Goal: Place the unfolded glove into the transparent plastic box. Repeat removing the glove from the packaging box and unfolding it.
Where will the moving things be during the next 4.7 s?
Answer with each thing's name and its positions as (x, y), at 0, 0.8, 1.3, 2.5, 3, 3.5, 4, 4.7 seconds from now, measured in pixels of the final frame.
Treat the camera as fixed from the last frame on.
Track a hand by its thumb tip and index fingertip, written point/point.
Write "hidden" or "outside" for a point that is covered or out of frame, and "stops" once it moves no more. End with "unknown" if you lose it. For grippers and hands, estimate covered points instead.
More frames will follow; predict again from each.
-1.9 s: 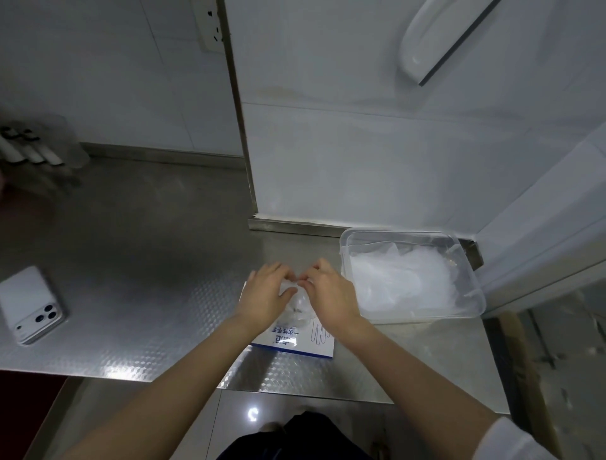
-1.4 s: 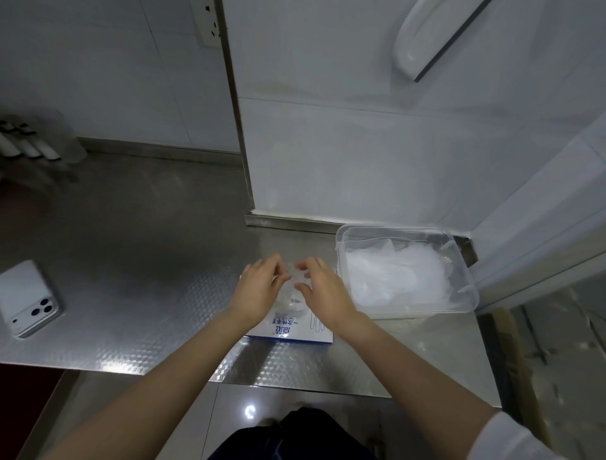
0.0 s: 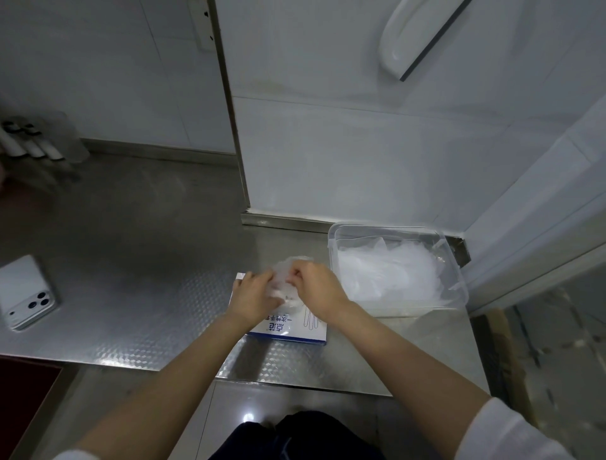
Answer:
clear disposable glove: (286, 277) (330, 255) (368, 264) (381, 244) (384, 268) (377, 274) (379, 277) hidden
left hand: (280, 293)/(274, 275) (283, 300)/(281, 279) (359, 238)/(359, 237) (357, 218)/(351, 228) (359, 257)/(371, 251) (357, 279)/(357, 267) (357, 283)/(351, 277) (272, 279)/(269, 265)
right hand: (292, 273)/(292, 281) (371, 209)/(369, 218) (381, 208)/(377, 199) (400, 236)/(414, 231) (395, 254)/(401, 244) (386, 285)/(377, 255) (401, 277)/(392, 260) (289, 278)/(301, 252)

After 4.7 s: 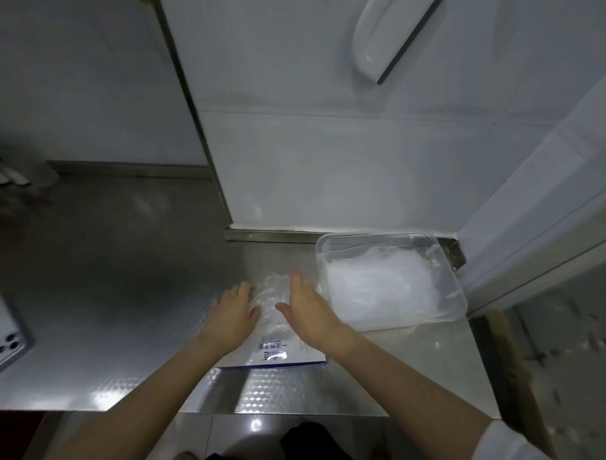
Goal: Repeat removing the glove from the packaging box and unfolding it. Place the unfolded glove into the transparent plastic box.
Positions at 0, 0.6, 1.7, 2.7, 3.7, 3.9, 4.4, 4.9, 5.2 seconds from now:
white and blue glove box: (270, 341) (272, 330) (276, 326) (282, 349) (278, 353) (283, 339) stops
clear disposable glove: (271, 296) (277, 296) (289, 290) (300, 302) (311, 268) (331, 267) (319, 250) (364, 284) (368, 277)
left hand: (258, 302)/(255, 286) (266, 316)/(256, 295) (249, 309)/(273, 301) (297, 306)/(294, 310) (289, 304)/(286, 306) (325, 273)/(312, 224) (330, 226)/(331, 230) (342, 265)/(331, 251) (345, 231)/(353, 241)
right hand: (276, 301)/(287, 270) (300, 269)/(299, 282) (308, 271)/(309, 278) (299, 300)/(306, 303) (355, 209)/(351, 215) (340, 231)/(337, 238) (328, 265)/(333, 258) (372, 246)/(373, 250) (383, 257)/(385, 242)

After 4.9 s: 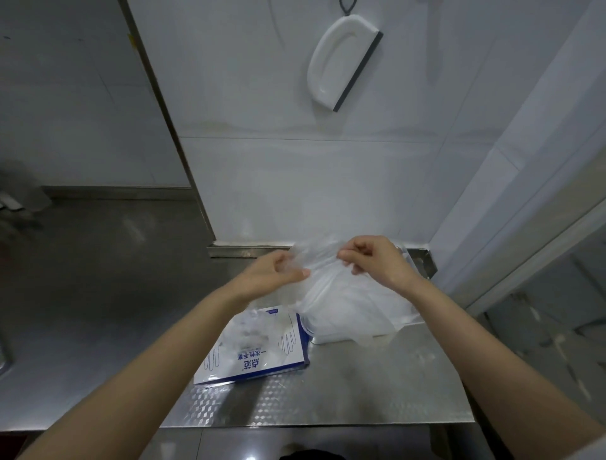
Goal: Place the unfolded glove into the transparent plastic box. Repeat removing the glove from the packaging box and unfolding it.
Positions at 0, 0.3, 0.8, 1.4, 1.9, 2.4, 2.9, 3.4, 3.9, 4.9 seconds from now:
white and blue glove box: (254, 346) (254, 346) (254, 346) (254, 346) (254, 346) (254, 346) (233, 353) (231, 371) (224, 373) (249, 354)
clear disposable glove: (331, 289) (336, 282) (352, 246) (336, 300) (343, 310) (341, 306) hidden hidden hidden hidden
clear disposable glove: hidden hidden hidden (240, 308) (240, 308) (240, 308) (240, 308) (241, 339) (263, 305) (309, 288)
left hand: (311, 272)/(303, 260) (314, 241)/(321, 249) (313, 224)/(330, 213) (306, 296)/(301, 303) (321, 325)/(329, 305) (330, 292)/(335, 288) (240, 331)/(244, 300) (233, 373)/(243, 332) (237, 340)/(238, 313) (287, 261)/(282, 243)
right hand: (339, 254)/(339, 257) (350, 264)/(351, 250) (400, 227)/(383, 209) (354, 327)/(345, 309) (362, 323)/(344, 298) (354, 298)/(345, 291) (255, 326)/(253, 299) (259, 327)/(258, 327) (292, 298)/(276, 278) (336, 274)/(336, 256)

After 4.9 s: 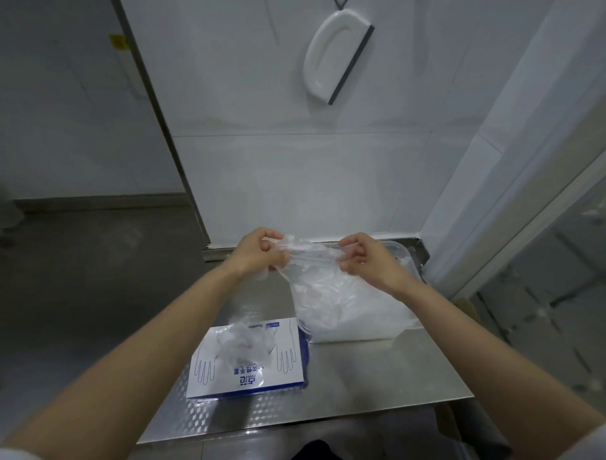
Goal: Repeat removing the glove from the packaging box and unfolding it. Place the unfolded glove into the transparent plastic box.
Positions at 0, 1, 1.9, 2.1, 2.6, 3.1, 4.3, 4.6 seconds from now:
clear disposable glove: (315, 280) (363, 259) (364, 277) (350, 286) (347, 299) (352, 301) hidden hidden
clear disposable glove: (244, 343) (244, 343) (244, 343) (244, 343) (244, 343) (244, 343) (254, 326) (263, 297)
left hand: (291, 255)/(284, 239) (326, 249)/(324, 244) (325, 271)/(329, 240) (325, 261)/(331, 238) (326, 311)/(330, 286) (338, 295)/(340, 283) (241, 367)/(238, 328) (241, 364)/(239, 330)
right hand: (340, 265)/(339, 247) (389, 236)/(395, 230) (404, 257)/(409, 236) (368, 270)/(358, 264) (353, 313)/(350, 290) (359, 286)/(351, 271) (275, 304)/(271, 310) (301, 253)/(297, 262)

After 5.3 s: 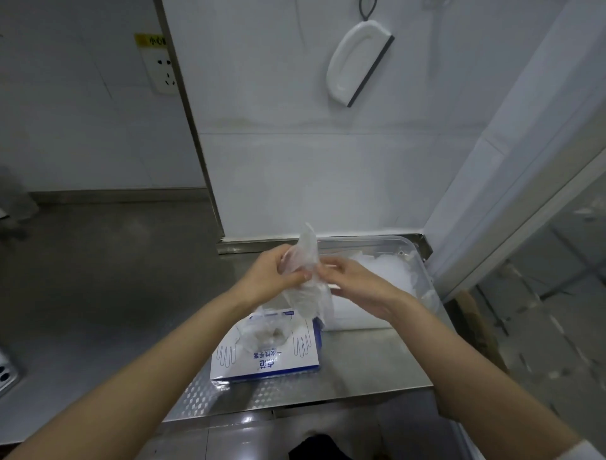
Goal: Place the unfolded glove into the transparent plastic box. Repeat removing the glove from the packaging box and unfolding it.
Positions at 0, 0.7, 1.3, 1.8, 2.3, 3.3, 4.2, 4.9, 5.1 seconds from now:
clear disposable glove: (307, 275) (330, 269) (348, 246) (367, 247) (359, 279) (357, 287) hidden hidden hidden
clear disposable glove: hidden hidden hidden hidden hidden hidden (263, 331) (270, 302) (276, 293)
left hand: (311, 275)/(309, 260) (299, 258)/(301, 259) (327, 218)/(329, 224) (336, 254)/(337, 257) (328, 268)/(331, 272) (348, 266)/(353, 254) (247, 336)/(254, 327) (273, 325)/(267, 301) (262, 336)/(261, 311)
right hand: (307, 259)/(307, 261) (354, 250)/(364, 241) (371, 249)/(367, 240) (405, 260)/(397, 260) (390, 290)/(364, 282) (365, 276)/(360, 266) (275, 325)/(276, 322) (277, 294)/(281, 303) (284, 284)/(291, 291)

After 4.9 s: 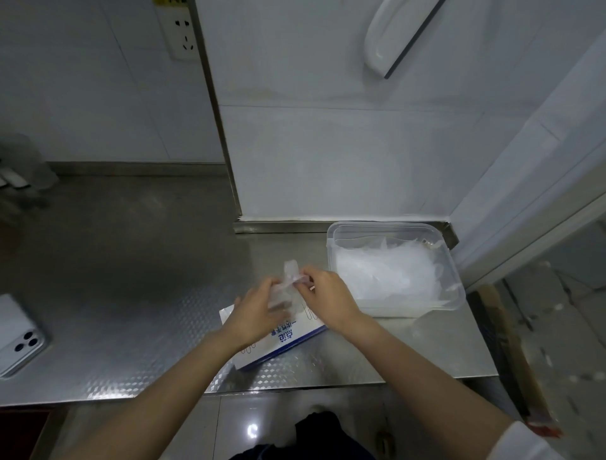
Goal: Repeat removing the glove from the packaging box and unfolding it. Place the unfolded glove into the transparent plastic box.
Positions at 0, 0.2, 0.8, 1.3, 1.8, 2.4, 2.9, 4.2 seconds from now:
white and blue glove box: (276, 332) (281, 319) stops
clear disposable glove: (289, 286) (296, 278) (326, 270) (340, 263) (381, 252) (435, 184) (380, 250) (379, 274)
left hand: (291, 310)/(284, 284) (279, 319)/(277, 294) (310, 258)/(304, 226) (332, 242)/(330, 243) (366, 228)/(370, 220) (399, 172)/(409, 170) (354, 253)/(357, 257) (362, 263)/(361, 255)
right hand: (296, 279)/(300, 288) (304, 269)/(310, 276) (351, 257)/(340, 263) (401, 234)/(389, 222) (383, 243)/(386, 239) (473, 177)/(459, 167) (402, 277)/(374, 271) (395, 266)/(390, 261)

